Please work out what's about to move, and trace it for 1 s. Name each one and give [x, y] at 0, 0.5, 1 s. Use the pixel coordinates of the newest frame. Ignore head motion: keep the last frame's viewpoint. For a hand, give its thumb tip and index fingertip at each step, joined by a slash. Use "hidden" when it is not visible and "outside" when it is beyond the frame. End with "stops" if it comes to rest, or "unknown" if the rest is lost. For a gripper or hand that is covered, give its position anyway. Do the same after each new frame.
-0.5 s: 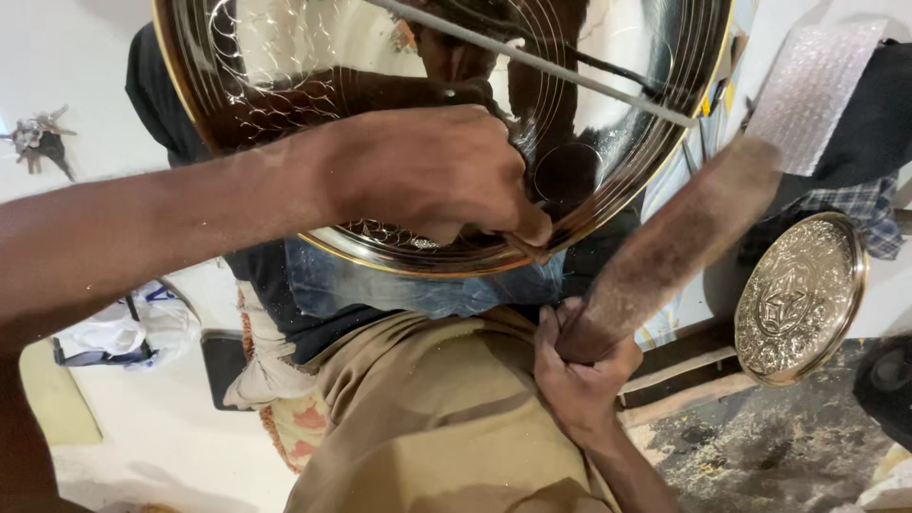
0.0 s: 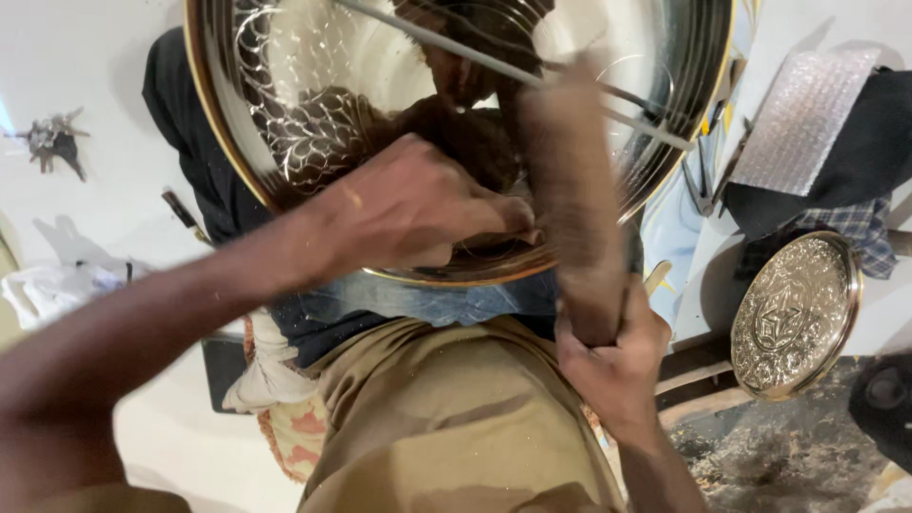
wooden mallet stick: [577, 207] [510, 155] [424, 161]
small metal chisel: [513, 232] [465, 215] [443, 226]
left hand: [488, 212]/[531, 214] [435, 226]/[480, 191] [421, 234]/[451, 195]
right hand: [558, 309]/[584, 293] [593, 290]/[618, 243] [604, 291]/[610, 223]

